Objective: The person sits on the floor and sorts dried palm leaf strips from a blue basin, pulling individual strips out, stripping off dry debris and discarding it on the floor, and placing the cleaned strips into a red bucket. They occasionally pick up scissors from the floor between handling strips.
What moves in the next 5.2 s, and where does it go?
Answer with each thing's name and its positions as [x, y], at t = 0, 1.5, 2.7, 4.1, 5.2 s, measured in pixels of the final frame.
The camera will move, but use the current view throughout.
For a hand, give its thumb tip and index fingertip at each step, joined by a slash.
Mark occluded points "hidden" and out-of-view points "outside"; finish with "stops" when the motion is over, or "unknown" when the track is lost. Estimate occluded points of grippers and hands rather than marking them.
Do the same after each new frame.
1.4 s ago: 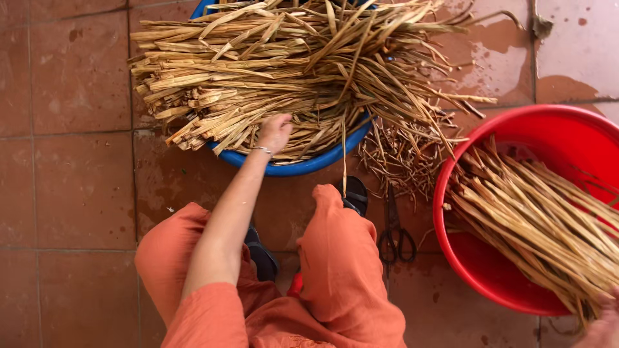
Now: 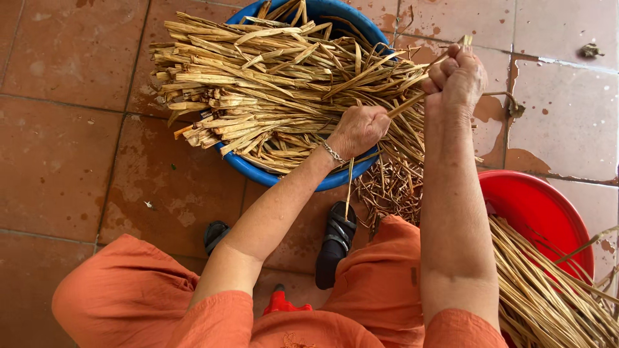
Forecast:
small bunch of dried palm leaf strips: [411, 101] [398, 121] [341, 107] [382, 65] [413, 144]
left hand: [384, 115]/[381, 131] [287, 163]/[285, 165] [191, 26]/[194, 18] [358, 83]/[357, 103] [302, 171]/[302, 185]
right hand: [463, 48]/[453, 48] [508, 43]/[499, 44] [349, 55]/[335, 85] [423, 16]/[409, 20] [560, 94]/[550, 86]

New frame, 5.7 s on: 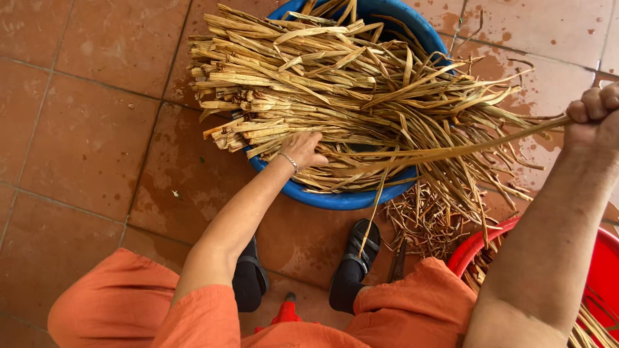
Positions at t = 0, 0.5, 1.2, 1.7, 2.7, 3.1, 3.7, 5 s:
small bunch of dried palm leaf strips: [455, 151] [470, 148] [469, 136] [451, 121] [421, 62] [432, 108] [443, 141] [458, 152]
left hand: [320, 159]/[315, 146] [310, 126]/[309, 126] [269, 80]/[268, 84] outside [404, 71]/[404, 93] [397, 129]/[399, 150] [386, 174]/[386, 191] [325, 167]/[327, 156]
right hand: outside [553, 53]/[532, 65] [513, 46]/[500, 52] [461, 30]/[429, 58] [449, 24]/[423, 43] [509, 42]/[492, 51] [566, 66]/[556, 71] [604, 110]/[576, 103]

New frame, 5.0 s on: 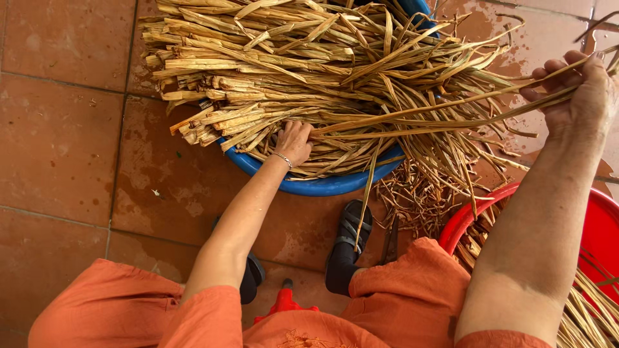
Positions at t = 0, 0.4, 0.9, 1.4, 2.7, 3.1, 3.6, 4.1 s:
small bunch of dried palm leaf strips: [445, 118] [464, 98] [439, 102] [440, 114] [411, 77] [408, 64] [436, 119] [435, 139]
left hand: [309, 146]/[309, 134] [339, 118]/[342, 106] [310, 137]/[311, 137] [292, 101]/[304, 74] [402, 55]/[406, 57] [388, 59]/[395, 82] [360, 146]/[352, 163] [314, 181]/[309, 195]
right hand: [599, 58]/[569, 52] [615, 57]/[586, 53] [604, 36]/[581, 45] [523, 14]/[516, 37] [404, 6]/[391, 8] outside/[419, 3] [558, 38]/[549, 32] [617, 81]/[610, 70]

